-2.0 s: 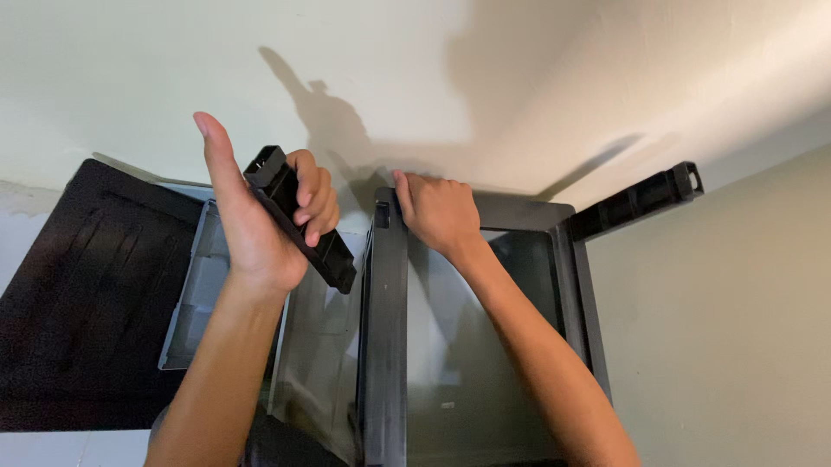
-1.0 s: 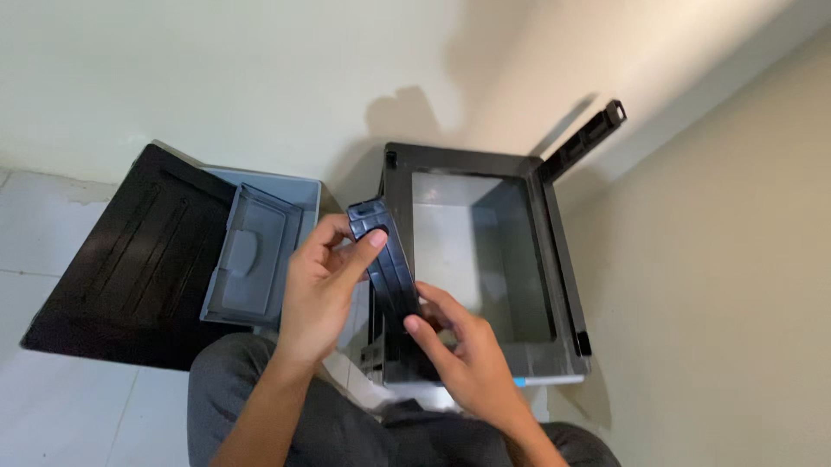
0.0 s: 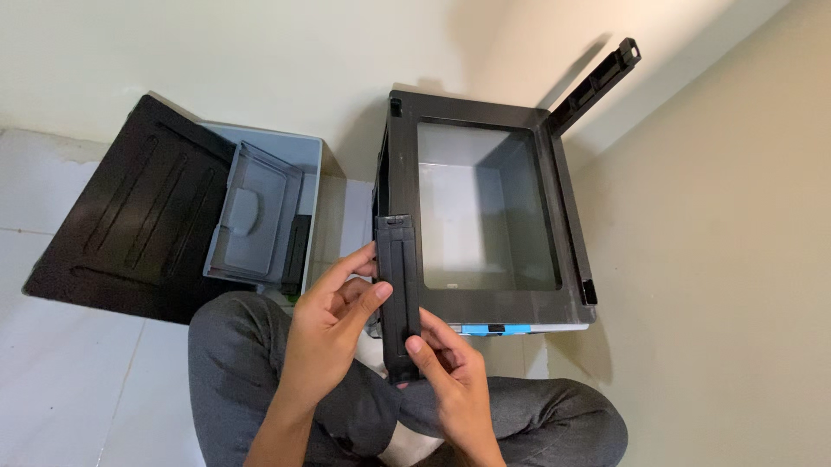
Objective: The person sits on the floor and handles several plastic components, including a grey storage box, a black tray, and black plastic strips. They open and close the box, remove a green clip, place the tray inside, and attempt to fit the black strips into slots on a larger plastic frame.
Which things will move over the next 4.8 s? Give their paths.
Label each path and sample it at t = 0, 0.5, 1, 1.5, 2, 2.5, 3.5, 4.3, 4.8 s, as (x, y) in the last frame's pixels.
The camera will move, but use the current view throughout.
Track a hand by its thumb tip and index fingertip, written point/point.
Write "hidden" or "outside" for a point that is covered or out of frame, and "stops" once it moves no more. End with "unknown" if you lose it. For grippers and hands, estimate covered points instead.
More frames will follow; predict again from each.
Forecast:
black plastic strip: (397, 298) (385, 268) (353, 270) (344, 267) (285, 211) (302, 216) (310, 212) (310, 203) (310, 203)
left hand: (385, 290)/(381, 246) (393, 301)/(388, 264) (335, 288)/(364, 276) (323, 282)/(357, 273) (285, 234)/(285, 208) (300, 222)/(299, 220) (309, 219)/(296, 208) (329, 199)/(336, 196) (469, 317)/(466, 252)
right hand: (414, 342)/(411, 309) (382, 332)/(399, 287) (369, 342)/(381, 300) (356, 335)/(365, 298) (321, 268)/(322, 244) (328, 232)/(333, 218) (322, 224)/(328, 203) (351, 243)/(348, 222) (564, 244)/(588, 222)

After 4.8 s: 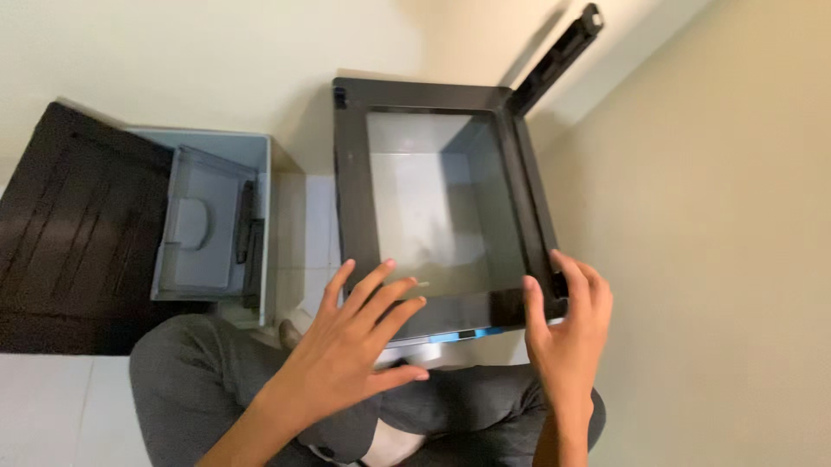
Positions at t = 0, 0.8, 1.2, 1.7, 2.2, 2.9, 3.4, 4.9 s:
black plastic strip: (556, 61) (556, 61) (556, 61) (553, 118) (555, 107) (554, 106) (555, 103) (542, 113)
large black plastic drawer frame: (444, 210) (446, 227) (437, 223) stops
left hand: (424, 377)/(419, 304) (417, 364)/(414, 304) (458, 203)/(450, 194) (484, 202)/(465, 165) (485, 205)/(463, 171) (487, 204)/(464, 171) (485, 205)/(462, 172) (488, 216)/(465, 173)
right hand: (529, 280)/(555, 256) (548, 304)/(556, 282) (547, 194)/(542, 185) (551, 127)/(517, 161) (535, 116)/(523, 160) (521, 120)/(523, 160) (536, 128)/(511, 166) (516, 127)/(511, 164)

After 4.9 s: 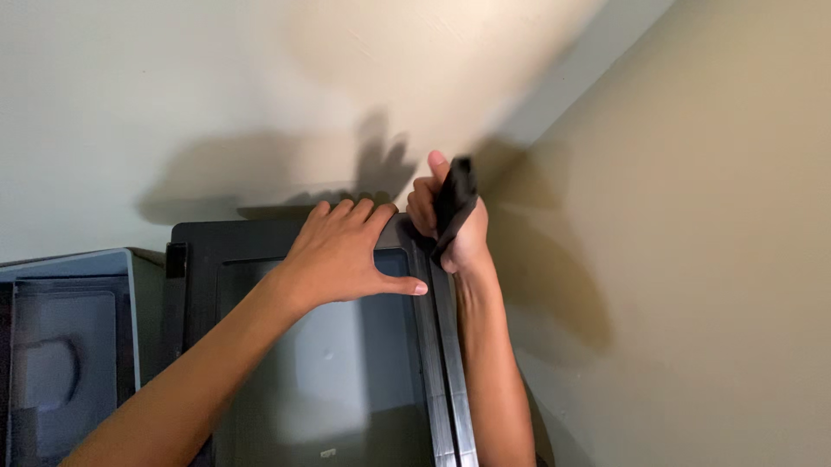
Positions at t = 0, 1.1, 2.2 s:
black plastic strip: (453, 209) (460, 199) outside
left hand: (417, 299)/(386, 212) (403, 271)/(375, 159) outside
right hand: (444, 154)/(444, 215) (509, 175)/(439, 202) outside

